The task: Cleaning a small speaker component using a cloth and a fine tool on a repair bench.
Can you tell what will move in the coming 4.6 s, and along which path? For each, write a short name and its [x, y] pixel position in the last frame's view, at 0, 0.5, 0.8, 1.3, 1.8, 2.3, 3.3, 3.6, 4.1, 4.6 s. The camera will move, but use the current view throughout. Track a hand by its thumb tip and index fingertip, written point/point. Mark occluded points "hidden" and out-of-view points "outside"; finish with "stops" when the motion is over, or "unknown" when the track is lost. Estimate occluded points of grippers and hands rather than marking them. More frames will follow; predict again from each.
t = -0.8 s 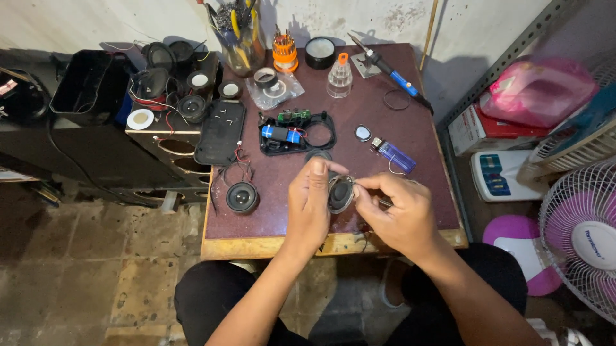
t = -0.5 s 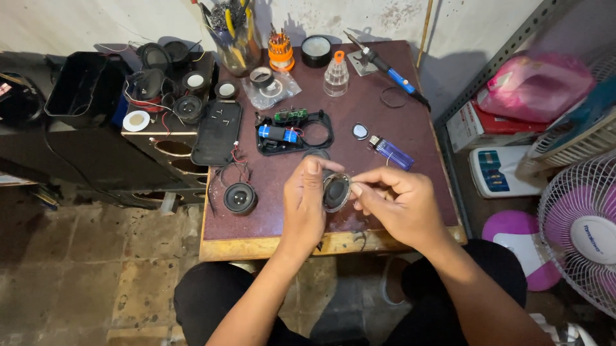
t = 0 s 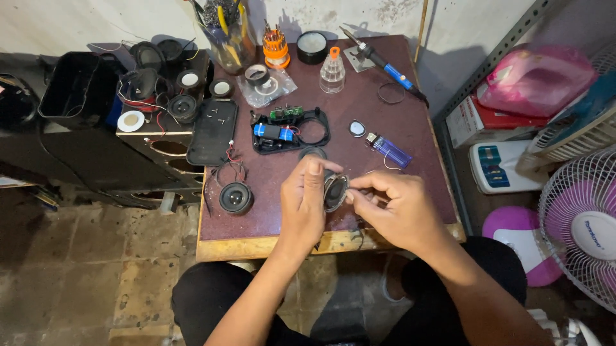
left hand: [314, 162]/[343, 171] [310, 158]/[345, 169] [307, 160]/[338, 168] [307, 161]/[338, 168] [313, 166]/[338, 170] [309, 164]/[338, 169] [306, 160]/[334, 162] [314, 163]/[336, 163] [329, 167]/[339, 165] [347, 179]/[340, 170]

